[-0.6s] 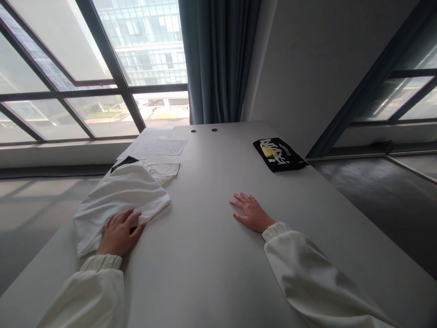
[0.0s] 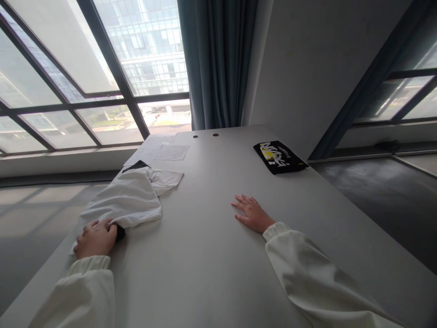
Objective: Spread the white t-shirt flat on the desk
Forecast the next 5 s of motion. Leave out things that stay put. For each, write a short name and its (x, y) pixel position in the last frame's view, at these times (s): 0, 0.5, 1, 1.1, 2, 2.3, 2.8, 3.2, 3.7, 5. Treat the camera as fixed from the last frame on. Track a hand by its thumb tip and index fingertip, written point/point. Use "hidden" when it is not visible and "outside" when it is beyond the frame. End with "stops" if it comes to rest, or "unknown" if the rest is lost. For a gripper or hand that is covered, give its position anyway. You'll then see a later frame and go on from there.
white t-shirt: (128, 199) (128, 201) (128, 201) (131, 200) (168, 194) (168, 196) (171, 196) (184, 196) (183, 195) (220, 198)
left hand: (114, 222)/(110, 219) (94, 230)/(82, 227) (85, 219)/(82, 218) (95, 210)/(90, 208) (179, 203)/(178, 193) (158, 203)/(149, 192) (156, 193)/(159, 190) (201, 208)/(206, 208) (199, 209)/(205, 207) (200, 206)/(203, 201)

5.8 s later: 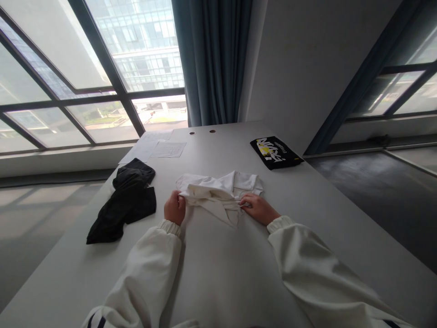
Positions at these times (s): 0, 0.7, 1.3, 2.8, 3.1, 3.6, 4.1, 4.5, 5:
white t-shirt: (217, 191) (221, 188) (224, 188) (226, 191) (227, 192) (235, 207) (225, 239) (224, 240) (224, 229)
left hand: (180, 196)/(182, 197) (165, 191)/(166, 188) (192, 201)/(190, 188) (191, 198)/(192, 202) (199, 202)/(200, 208) (220, 219)/(221, 226) (217, 215)/(220, 203) (212, 212)/(213, 215) (189, 201)/(184, 206)
right hand: (243, 206)/(239, 207) (272, 188)/(267, 183) (234, 209)/(229, 202) (258, 192)/(256, 192) (254, 190)/(250, 184) (243, 200)/(238, 195) (228, 214)/(240, 222) (233, 213)/(227, 207) (250, 204)/(249, 207)

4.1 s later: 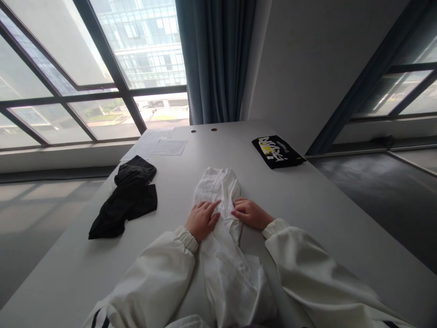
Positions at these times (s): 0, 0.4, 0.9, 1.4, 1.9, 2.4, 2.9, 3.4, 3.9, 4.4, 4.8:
white t-shirt: (225, 237) (225, 238) (225, 228) (227, 208) (226, 206) (223, 203) (226, 201) (228, 202) (228, 202) (229, 202) (240, 201)
left hand: (218, 213)/(221, 202) (213, 210)/(214, 213) (190, 199)/(185, 204) (175, 196)/(172, 203) (191, 200)/(193, 197) (174, 195)/(173, 191) (172, 192)/(165, 187) (191, 199)/(193, 201) (191, 198)/(192, 201) (185, 194)/(189, 197) (182, 193)/(187, 199)
right hand: (230, 212)/(241, 220) (234, 211)/(228, 206) (251, 203)/(250, 206) (274, 194)/(275, 200) (258, 195)/(255, 191) (269, 191)/(267, 188) (300, 184)/(296, 181) (263, 195)/(262, 198) (276, 199)/(278, 200) (289, 200)/(288, 194) (303, 195)/(303, 194)

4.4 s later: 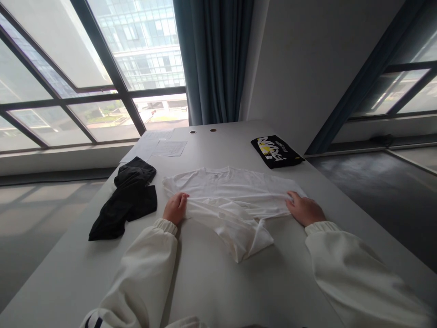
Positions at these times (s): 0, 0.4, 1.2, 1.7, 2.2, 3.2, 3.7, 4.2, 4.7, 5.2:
white t-shirt: (229, 202) (240, 201) (240, 203) (233, 209) (234, 208) (230, 209) (232, 209) (234, 208) (235, 208) (247, 209)
left hand: (185, 195)/(189, 197) (182, 193)/(187, 199) (214, 219)/(217, 221) (195, 223)/(194, 229) (201, 211)/(198, 218) (194, 208)/(195, 200) (194, 208)/(194, 200) (193, 208)/(194, 200) (191, 205)/(183, 195) (196, 205)/(197, 195)
right hand: (289, 200)/(288, 194) (303, 194)/(303, 193) (263, 207)/(257, 198) (282, 195)/(281, 190) (309, 194)/(314, 193) (280, 196)/(274, 193) (311, 198)/(313, 191) (278, 196)/(280, 186) (287, 190)/(290, 183) (297, 184)/(301, 178)

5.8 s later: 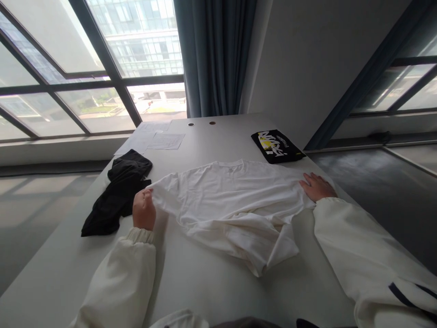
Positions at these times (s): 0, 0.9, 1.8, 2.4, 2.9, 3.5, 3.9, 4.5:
left hand: (146, 192)/(154, 191) (172, 199)/(171, 192) (157, 192)/(157, 185) (165, 193)/(165, 190) (180, 194)/(176, 185) (176, 190)/(170, 183) (168, 185)/(163, 178) (171, 190)/(166, 183)
right hand: (301, 179)/(304, 174) (296, 187)/(293, 181) (259, 201)/(252, 192) (259, 201)/(251, 192) (259, 201)/(252, 192) (259, 201)/(252, 192) (256, 200)/(249, 191) (262, 186)/(256, 177)

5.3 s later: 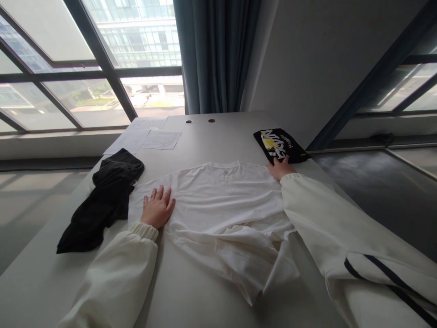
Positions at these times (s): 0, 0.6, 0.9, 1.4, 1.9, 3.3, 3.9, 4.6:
white t-shirt: (229, 214) (229, 214) (229, 214) (231, 215) (231, 204) (230, 207) (231, 216) (230, 215)
right hand: (266, 161)/(276, 158) (271, 155)/(275, 151) (278, 159)/(277, 155) (271, 189)/(273, 179) (268, 178)/(271, 170) (265, 225)/(260, 224) (270, 221)/(275, 231) (270, 223)/(283, 236)

